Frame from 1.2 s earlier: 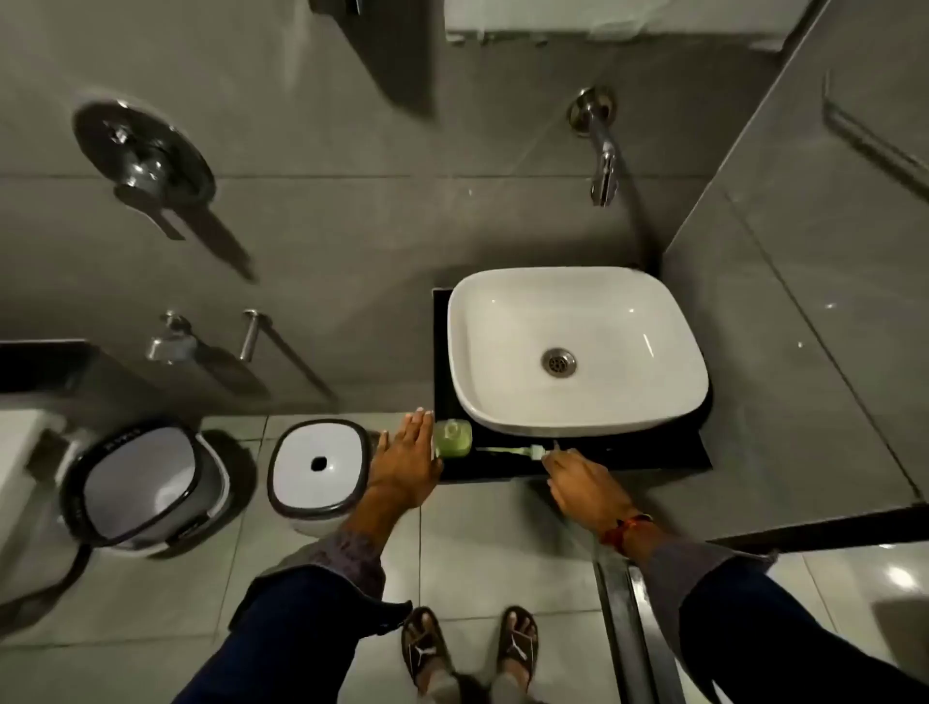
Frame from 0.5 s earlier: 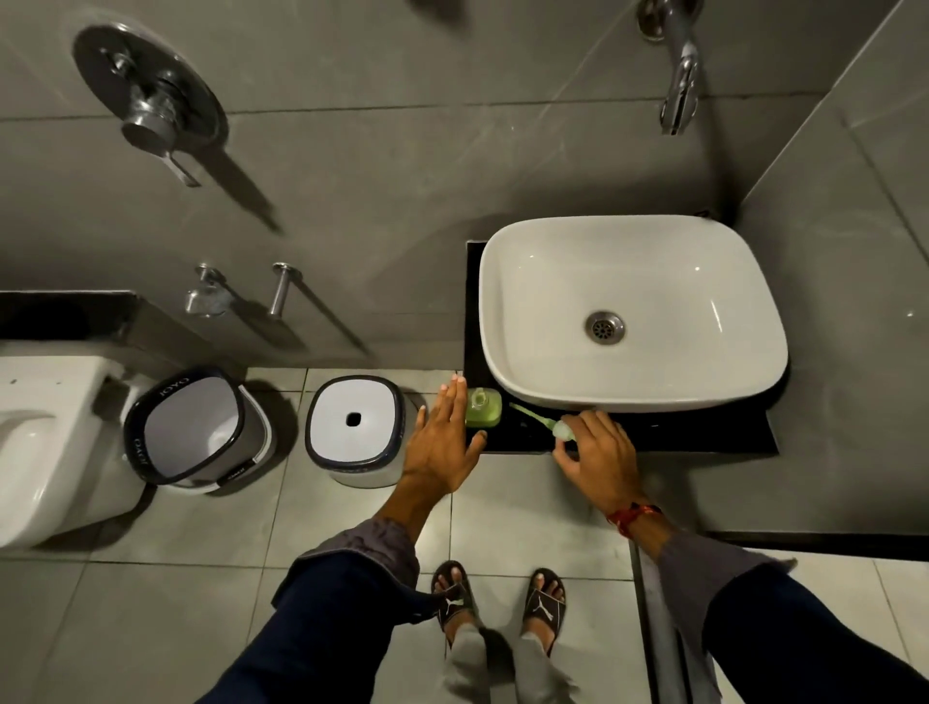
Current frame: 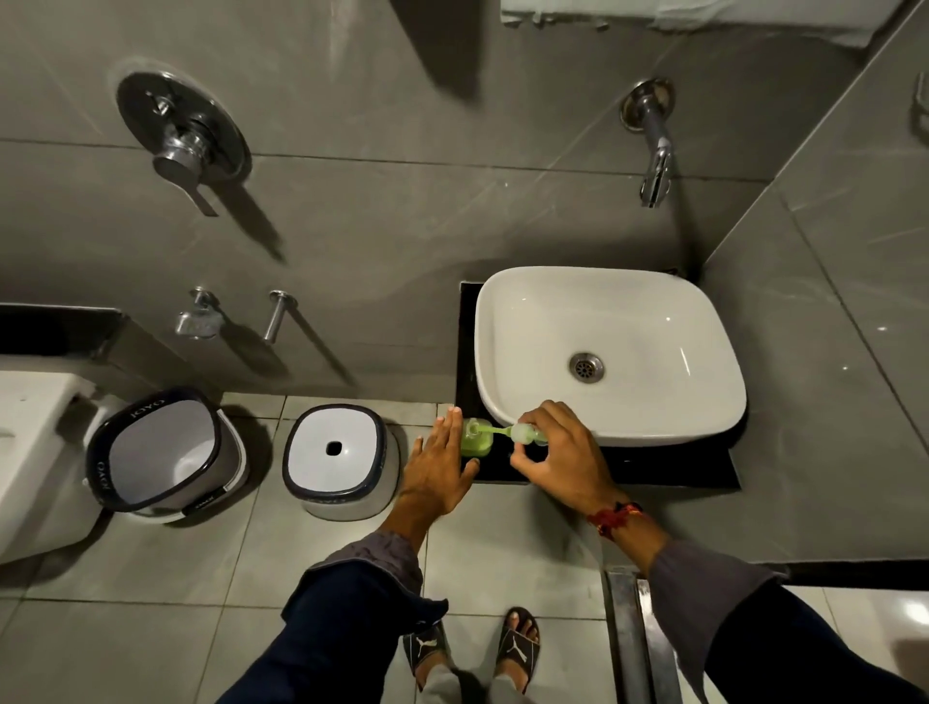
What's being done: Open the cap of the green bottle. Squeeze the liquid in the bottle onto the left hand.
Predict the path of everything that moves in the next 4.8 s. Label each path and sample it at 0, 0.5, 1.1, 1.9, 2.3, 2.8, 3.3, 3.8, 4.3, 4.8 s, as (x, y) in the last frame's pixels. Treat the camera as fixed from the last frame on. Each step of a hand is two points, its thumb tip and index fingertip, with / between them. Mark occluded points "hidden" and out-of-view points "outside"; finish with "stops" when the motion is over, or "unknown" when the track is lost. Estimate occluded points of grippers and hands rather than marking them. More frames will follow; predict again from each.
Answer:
white pump cap with dip tube: (523, 433) (477, 426) (464, 426) (467, 426) stops
right hand: (523, 445)/(526, 431) (481, 432)/(480, 414) (471, 430)/(466, 411) (469, 433)/(472, 417) (469, 434)/(476, 414) (467, 425)/(481, 415) (463, 426)/(483, 420) (462, 430)/(480, 423) (463, 434)/(482, 421) (462, 433)/(484, 429)

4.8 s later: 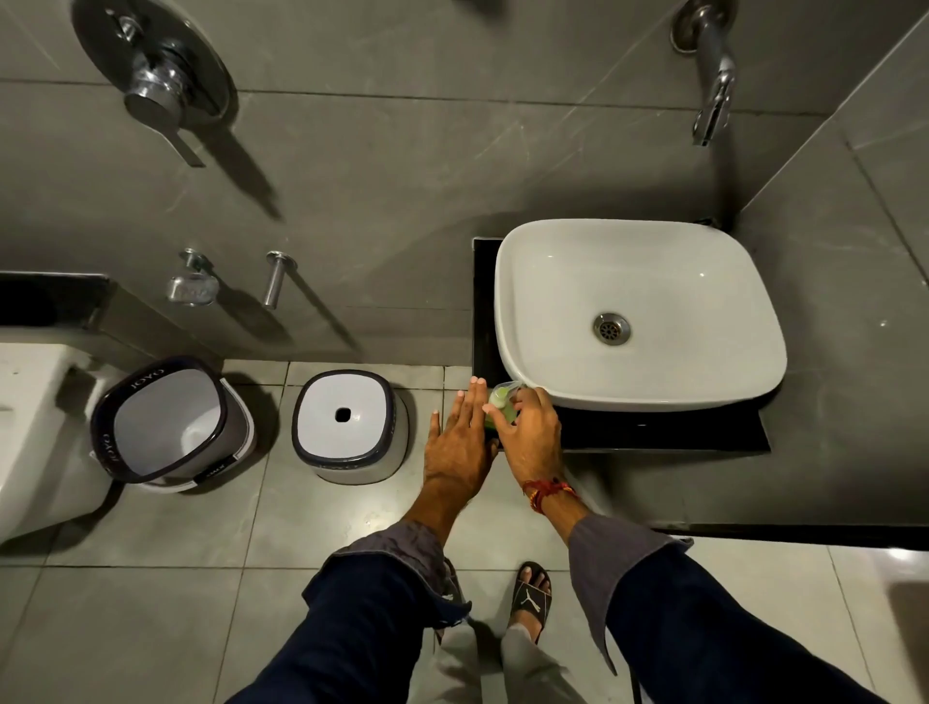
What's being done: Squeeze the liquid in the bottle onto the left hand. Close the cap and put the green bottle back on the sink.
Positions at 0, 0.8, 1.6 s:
left hand: (504, 433)/(480, 382) (500, 435)/(478, 381) (498, 397)/(483, 373)
right hand: (489, 403)/(511, 398) (500, 439)/(506, 416) (506, 449)/(507, 388)

